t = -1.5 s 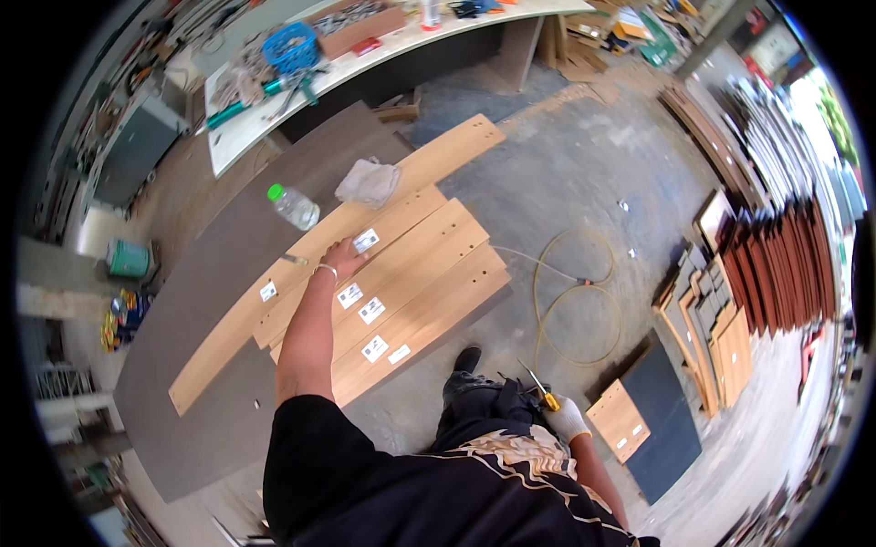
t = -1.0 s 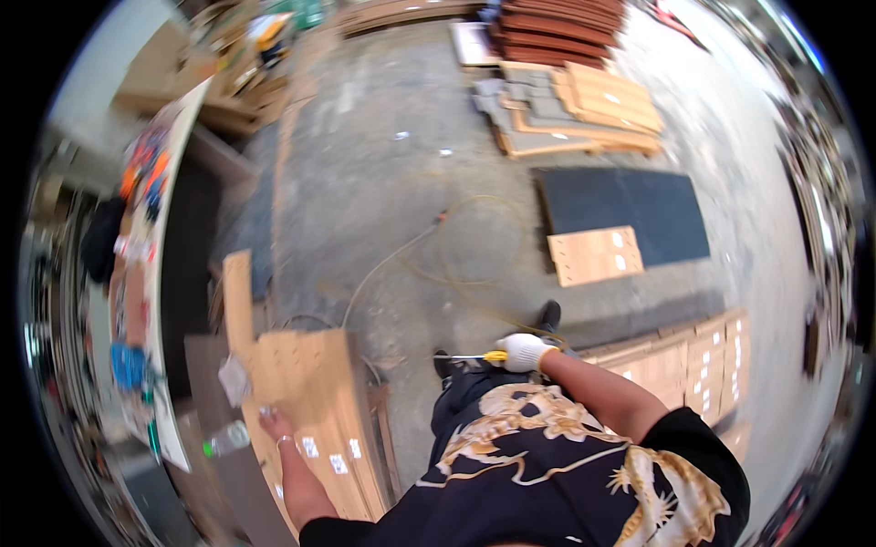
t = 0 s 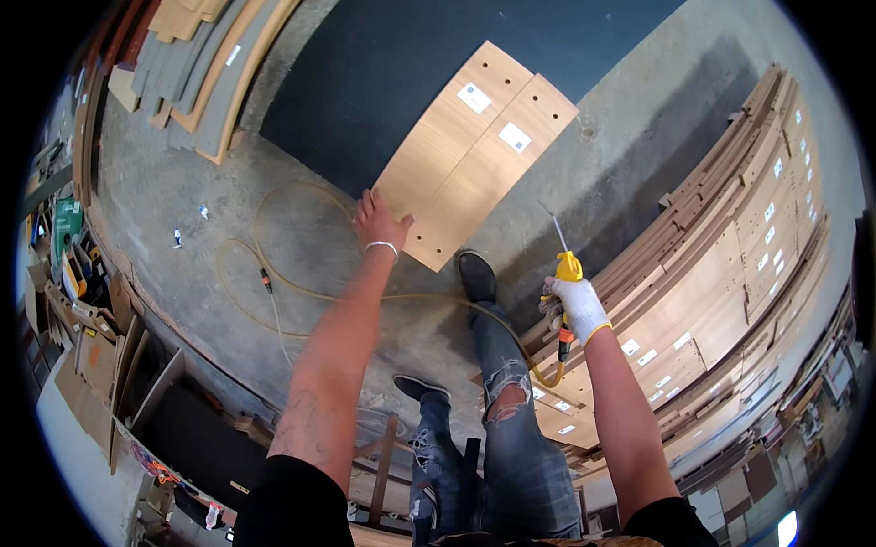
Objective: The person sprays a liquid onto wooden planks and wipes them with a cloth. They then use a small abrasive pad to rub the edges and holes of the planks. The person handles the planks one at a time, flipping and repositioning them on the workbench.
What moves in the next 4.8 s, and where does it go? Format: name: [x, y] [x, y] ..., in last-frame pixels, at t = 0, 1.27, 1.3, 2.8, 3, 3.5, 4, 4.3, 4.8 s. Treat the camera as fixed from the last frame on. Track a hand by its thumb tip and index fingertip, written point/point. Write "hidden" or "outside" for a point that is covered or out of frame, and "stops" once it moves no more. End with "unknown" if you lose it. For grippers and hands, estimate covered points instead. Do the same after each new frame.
pair of short wooden planks with drilled holes: [468, 153] [502, 167] [506, 168] [406, 148] [395, 128] [380, 120] [433, 124] [438, 145] [451, 161]
yellow air blow gun with hose: [568, 268] [569, 199] [570, 199] [471, 226] [504, 256] [507, 256] [562, 234] [510, 226] [500, 234]
left hand: [413, 216]/[376, 188] [452, 225]/[419, 218] [453, 226]/[419, 220] [393, 197]/[370, 190] [382, 190]/[362, 187] [365, 177]/[347, 173] [417, 193]/[398, 165] [437, 192]/[405, 163] [425, 218]/[394, 194]
right hand: [548, 281]/[549, 291] [549, 210]/[546, 212] [546, 207]/[543, 208] [448, 233]/[451, 242] [482, 262]/[482, 265] [484, 262]/[481, 269] [538, 231]/[532, 234] [488, 231]/[484, 237] [480, 237]/[478, 239]

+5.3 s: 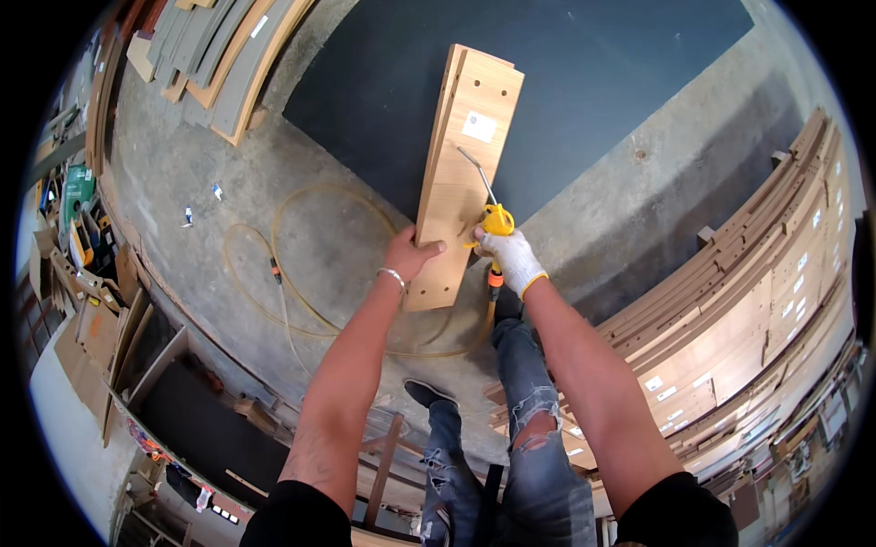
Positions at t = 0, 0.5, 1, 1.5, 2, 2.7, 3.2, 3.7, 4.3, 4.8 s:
pair of short wooden planks with drilled holes: [460, 175] [429, 132] [420, 143] [446, 146] [388, 154] [389, 145] [375, 145] [399, 202] [433, 208] [433, 144]
yellow air blow gun with hose: [497, 222] [531, 304] [508, 299] [524, 303] [516, 295] [512, 304] [522, 306] [529, 313] [498, 293] [503, 326]
left hand: [447, 250]/[428, 234] [416, 182]/[393, 171] [405, 200]/[389, 169] [434, 180]/[414, 160] [422, 197]/[409, 164] [430, 161]/[362, 139] [408, 169]/[349, 140] [357, 155]/[388, 146] [417, 222]/[421, 224] [416, 204]/[394, 181]
right hand: [476, 232]/[477, 236] [510, 306]/[510, 299] [487, 307]/[487, 315] [502, 309]/[498, 309] [495, 304]/[492, 307] [490, 312]/[488, 314] [499, 313]/[497, 316] [505, 316]/[499, 318] [476, 304]/[472, 296] [485, 331]/[483, 320]

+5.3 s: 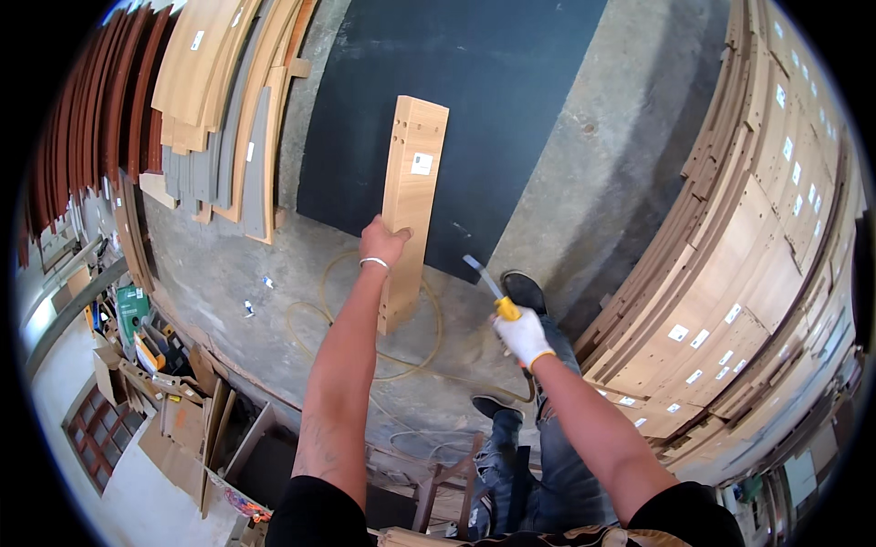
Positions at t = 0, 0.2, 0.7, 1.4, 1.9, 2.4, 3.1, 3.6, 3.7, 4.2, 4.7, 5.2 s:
pair of short wooden planks with drilled holes: [409, 212] [363, 230] [361, 192] [443, 192] [440, 182] [434, 189] [413, 186] [408, 204] [406, 202] [439, 171] [422, 299] [401, 463]
yellow air blow gun with hose: [506, 309] [481, 345] [476, 344] [515, 293] [518, 292] [520, 297] [519, 307] [512, 302] [516, 301] [534, 301] [496, 301] [472, 466]
left hand: [409, 231]/[391, 219] [366, 256]/[353, 237] [362, 229]/[351, 206] [428, 224]/[418, 205] [431, 218]/[404, 164] [438, 234]/[404, 182] [412, 213]/[357, 202] [405, 251]/[363, 240] [402, 251]/[375, 244] [443, 217]/[423, 184] [420, 324]/[408, 324] [415, 497]/[402, 493]
right hand: [494, 316]/[496, 322] [479, 358]/[482, 354] [473, 357]/[478, 357] [500, 301]/[501, 309] [504, 302]/[503, 304] [509, 307]/[506, 308] [509, 317]/[506, 316] [500, 316]/[498, 315] [505, 312]/[502, 312] [521, 312]/[518, 312] [486, 322]/[490, 323] [466, 468]/[466, 451]

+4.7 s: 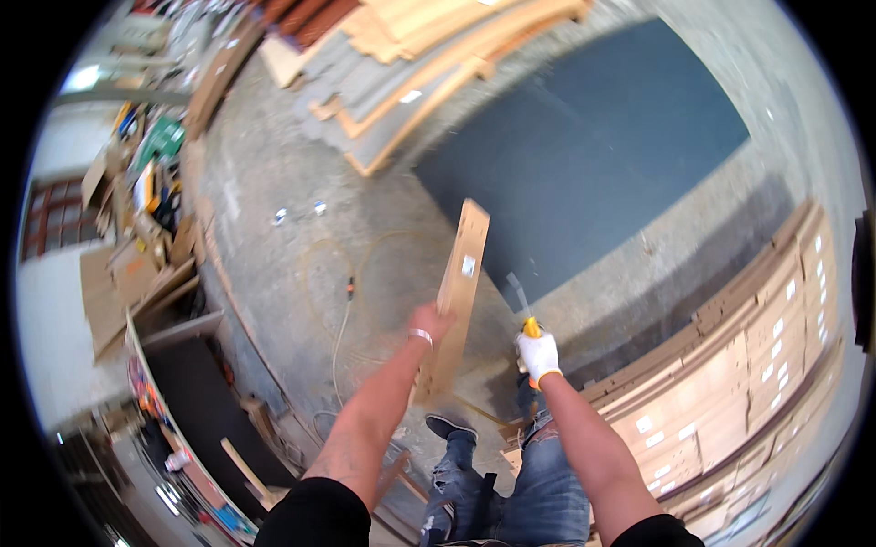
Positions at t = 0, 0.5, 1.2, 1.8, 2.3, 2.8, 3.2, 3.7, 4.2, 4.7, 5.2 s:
pair of short wooden planks with drilled holes: [454, 301] [339, 433] [298, 521] outside outside outside outside outside outside outside outside
yellow air blow gun with hose: [531, 328] [433, 459] [349, 492] [316, 486] [323, 466] [355, 522] [389, 521] [413, 529] [402, 533] [415, 542] [439, 526]
left hand: [453, 316]/[438, 312] [340, 471]/[327, 462] outside outside outside outside outside outside outside outside outside
right hand: [516, 339]/[516, 343] [429, 458]/[435, 443] [362, 500]/[364, 497] [331, 495]/[328, 487] [334, 475]/[324, 458] [368, 526]/[355, 515] [402, 526]/[390, 513] [420, 532]/[408, 519] [412, 537]/[400, 524] [417, 545]/[409, 533] [419, 522]/[422, 516]

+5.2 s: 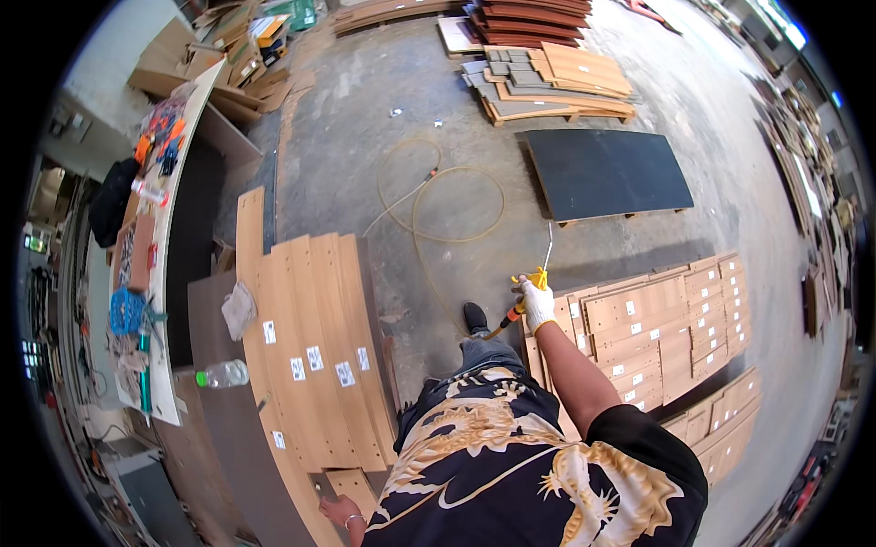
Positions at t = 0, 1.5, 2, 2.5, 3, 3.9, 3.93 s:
yellow air blow gun with hose: [539, 280] [654, 325] [557, 395] [591, 471] [613, 402] [609, 234] [596, 229]
left hand: [339, 497]/[320, 495] [348, 339]/[348, 335] [335, 372]/[335, 368] [336, 331]/[337, 327] [361, 294]/[363, 291] [398, 342]/[391, 339] [402, 338]/[395, 335]
right hand: [521, 275]/[520, 276] [649, 310]/[647, 313] [570, 390]/[564, 390] [601, 464]/[597, 460] [623, 395]/[616, 394] [595, 225]/[591, 224] [584, 222]/[581, 221]

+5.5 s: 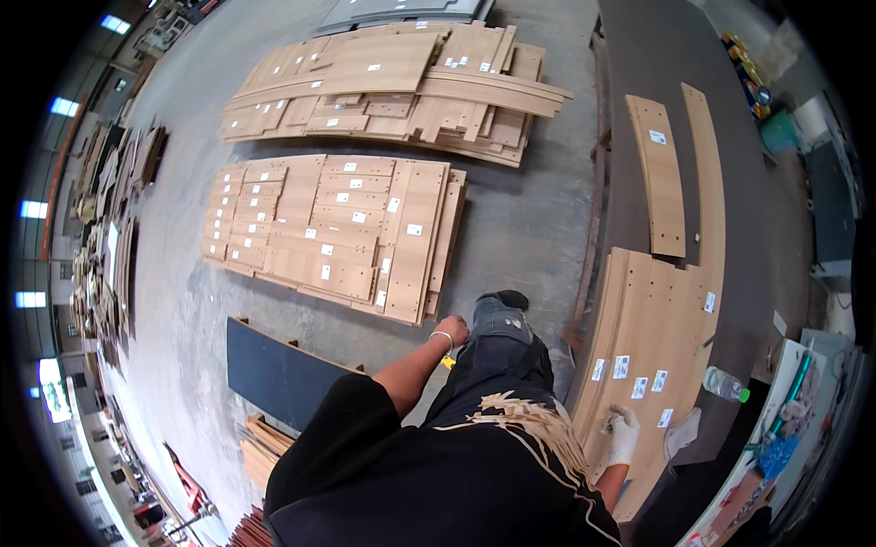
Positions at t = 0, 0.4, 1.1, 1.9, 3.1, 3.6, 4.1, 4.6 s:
pale grey cloth: [682, 432] [682, 432] [682, 432] [682, 432] [647, 413] [665, 414] [638, 463] [607, 457]
left hand: [468, 324]/[466, 323] [506, 282]/[505, 274] [447, 300]/[445, 298] [613, 326]/[624, 321] [551, 354]/[554, 346] [532, 357]/[536, 348] [535, 356]/[539, 348] [544, 347]/[550, 340]

